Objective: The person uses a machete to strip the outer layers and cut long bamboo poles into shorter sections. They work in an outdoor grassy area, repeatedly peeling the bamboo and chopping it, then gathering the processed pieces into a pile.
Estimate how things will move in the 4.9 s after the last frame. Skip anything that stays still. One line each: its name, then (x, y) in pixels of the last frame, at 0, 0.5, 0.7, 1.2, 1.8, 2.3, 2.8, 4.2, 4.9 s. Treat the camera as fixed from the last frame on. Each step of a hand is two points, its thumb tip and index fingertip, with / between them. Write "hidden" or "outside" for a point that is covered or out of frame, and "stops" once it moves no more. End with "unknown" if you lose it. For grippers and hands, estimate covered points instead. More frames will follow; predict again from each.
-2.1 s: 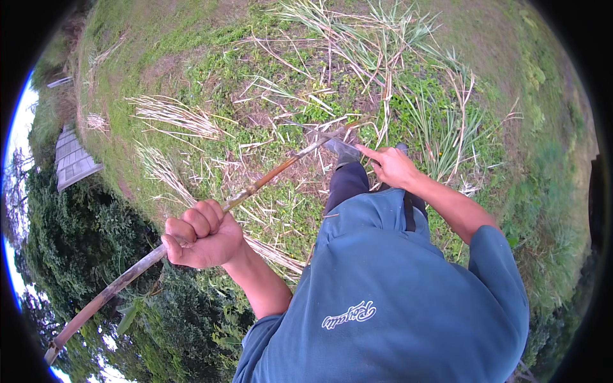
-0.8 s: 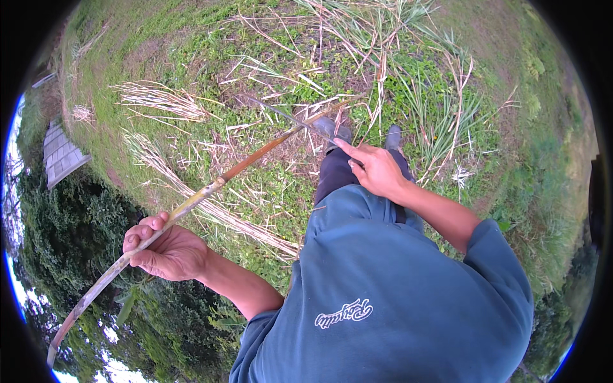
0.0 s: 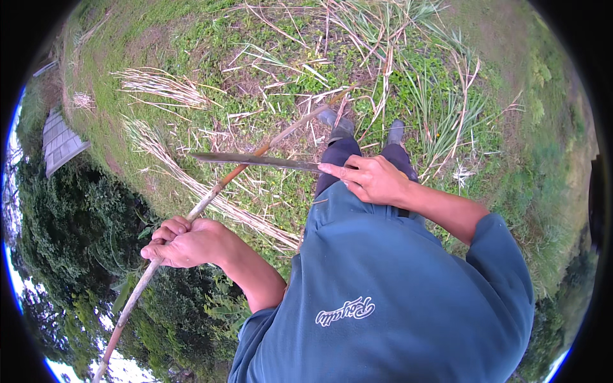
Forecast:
machete with wooden handle: (283, 163) (288, 146) (340, 112) (296, 162) (348, 115) (361, 104) (358, 95) (291, 124) (338, 59)
bamboo pole with orange-brown section: (216, 189) (208, 189) (210, 189) (217, 193) (219, 181) (228, 182) (241, 183) (222, 179) (234, 181)
left hand: (140, 257)/(162, 245) (138, 258)/(155, 242) (140, 262)/(164, 248) (147, 266)/(177, 259) (162, 216)/(190, 208) (138, 238)/(164, 244) (138, 268)/(154, 275) (142, 308)/(155, 311) (166, 302)/(177, 305)
right hand: (351, 178)/(324, 162) (347, 162)/(323, 143) (371, 135)/(357, 117) (360, 170)/(339, 156) (382, 135)/(368, 120) (383, 123)/(371, 109) (389, 129)/(378, 110) (358, 140)/(334, 126) (370, 88)/(354, 69)

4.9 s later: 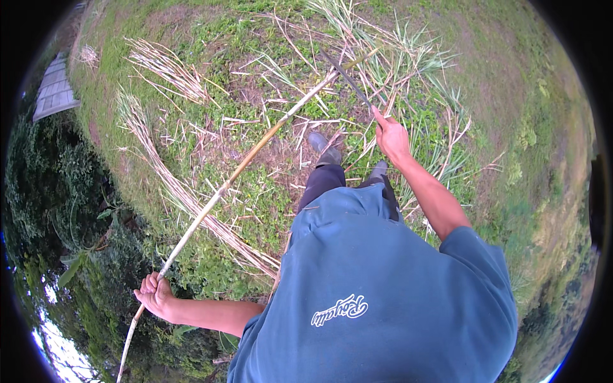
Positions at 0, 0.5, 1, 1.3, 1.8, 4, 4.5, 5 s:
machete with wooden handle: (359, 94) (398, 75) (430, 69) (414, 23) outside (300, 121) (324, 14) outside
bamboo pole with orange-brown section: (230, 181) (248, 198) (303, 218) (303, 209) (299, 159) (312, 155) (316, 161) (310, 164)
left hand: (132, 289)/(144, 294) (163, 292)/(171, 297) (247, 282)/(250, 287) (276, 257)/(271, 255) (297, 176)/(294, 176) (308, 171)/(301, 194) (311, 181)/(303, 202) (304, 185)/(299, 203)
right hand: (378, 127)/(371, 107) (377, 92)/(383, 96) (402, 73)/(407, 76) (379, 31)/(390, 39) (367, 6)/(379, 12) (367, 111)/(374, 106) (393, 59)/(405, 60) (405, 22)/(420, 27)

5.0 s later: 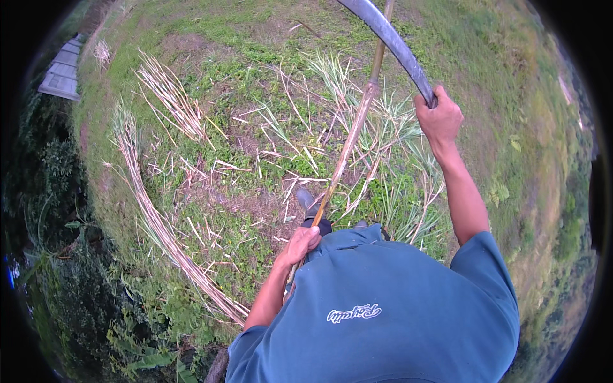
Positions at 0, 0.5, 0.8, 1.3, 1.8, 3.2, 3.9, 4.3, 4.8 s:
machete with wooden handle: (402, 53) (332, 118) (335, 122) (312, 194) (324, 144) (399, 47) (426, 32) (320, 34) (372, 87)
bamboo pole with orange-brown section: (322, 208) (319, 206) (318, 210) (315, 211) (321, 202) (320, 197) (320, 217) (289, 188) (200, 196)
left hand: (316, 225)/(306, 242) (317, 218)/(311, 234) (314, 225)/(309, 242) (308, 220)/(309, 235) (312, 212)/(314, 230) (306, 211)/(311, 231) (313, 227)/(315, 232) (283, 195)/(283, 209) (214, 187)/(211, 194)
right hand: (420, 99)/(430, 104) (388, 145)/(393, 143) (399, 121)/(406, 122) (367, 176)/(372, 174) (378, 157)/(382, 157) (421, 95)/(429, 98) (415, 84)/(423, 76) (356, 55)/(355, 45) (375, 97)/(383, 92)

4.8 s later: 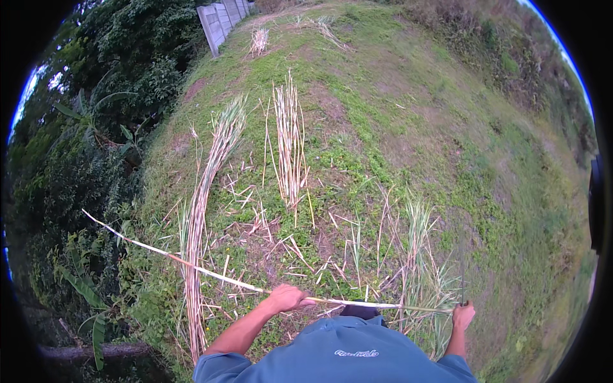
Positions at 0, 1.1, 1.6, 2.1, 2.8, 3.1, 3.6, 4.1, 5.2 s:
machete with wooden handle: (464, 295) hidden (276, 166) (299, 234) (264, 215) (254, 224) (231, 222) (235, 233) (225, 185)
bamboo pole with orange-brown section: (292, 296) (290, 165) hidden hidden hidden hidden hidden hidden hidden
pale bamboo pole with dry sheaths: hidden hidden hidden hidden hidden (206, 271) (198, 227) (174, 233) (164, 270)
left hand: (314, 303)/(301, 300) (286, 171)/(292, 167) (188, 233)/(188, 238) (209, 319)/(212, 321) (205, 273)/(205, 274) (206, 271)/(204, 274) (194, 256)/(196, 263) (146, 306)/(143, 312) (123, 324)/(121, 332)
right hand: (460, 305)/(467, 302) (334, 319)/(334, 326) (272, 176)/(273, 184) (306, 241)/(312, 238) (261, 216)/(263, 219) (248, 223)/(250, 224) (229, 223)/(232, 226) (235, 244)/(242, 248) (213, 202)/(213, 204)

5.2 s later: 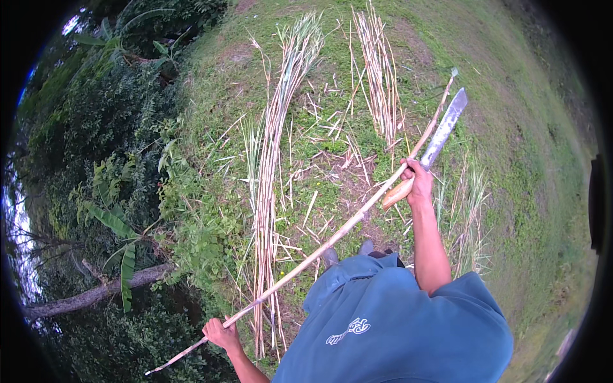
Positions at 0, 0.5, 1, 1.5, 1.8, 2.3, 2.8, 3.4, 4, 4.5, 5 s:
machete with wooden handle: (434, 146) (500, 222) (519, 258) (513, 267) (464, 308) (466, 323) hidden (488, 322) (573, 270) (500, 306) (550, 262)
pale bamboo pole with dry sheaths: (326, 247) (373, 227) (463, 235) (512, 227) (531, 221) (539, 208) (559, 227) (561, 221) (580, 237) (583, 200) (522, 231)
left hand: (224, 315)/(222, 327) (255, 217)/(239, 228) (363, 192)/(341, 172) (513, 160)/(505, 178) (550, 158)/(544, 173) (546, 173)/(540, 188) (577, 188)/(570, 204) (585, 193)/(576, 206) unknown
right hand: (409, 160)/(404, 161) (476, 214)/(472, 211) (502, 247)/(499, 250) (502, 265)/(496, 267) (456, 305)/(453, 305) (456, 323)/(450, 327) (572, 277)/(569, 281) (477, 326)/(472, 330) (562, 278)/(558, 277) (488, 306)/(484, 311) (532, 277)/(534, 271)

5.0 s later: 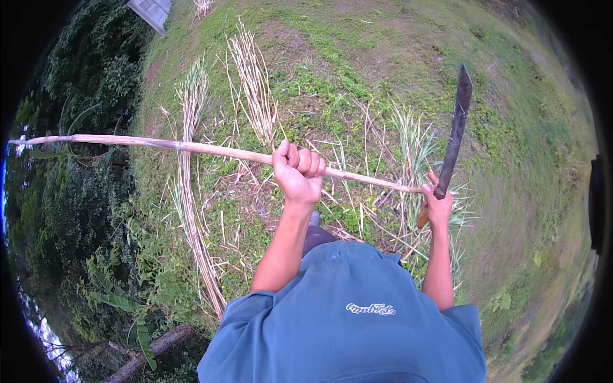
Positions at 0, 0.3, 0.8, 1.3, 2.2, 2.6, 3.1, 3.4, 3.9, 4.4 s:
machete with wooden handle: (452, 148) (427, 213) (391, 192) (336, 173) (250, 145) (205, 128) (195, 107) (203, 112) (192, 109) (189, 100)
pale bamboo pole with dry sheaths: (244, 155) (278, 149) (323, 124) (336, 143) (336, 143) hidden hidden hidden hidden hidden
left hand: (282, 140)/(290, 165) (313, 155)/(313, 170) (326, 136)/(323, 137) (219, 297)/(223, 303) (164, 254)/(167, 254) (186, 248)/(190, 248) (173, 204)/(175, 203) (192, 182)/(194, 181) (195, 163)/(199, 162) (180, 168)/(182, 168)
right hand: (425, 187)/(431, 177) (410, 248)/(412, 249) (380, 226)/(383, 231) (342, 190)/(350, 193) (251, 151)/(252, 154) (208, 127)/(213, 124) (197, 103)/(198, 101) (207, 99)/(209, 97) (195, 103)/(196, 100) (190, 98)/(192, 94)

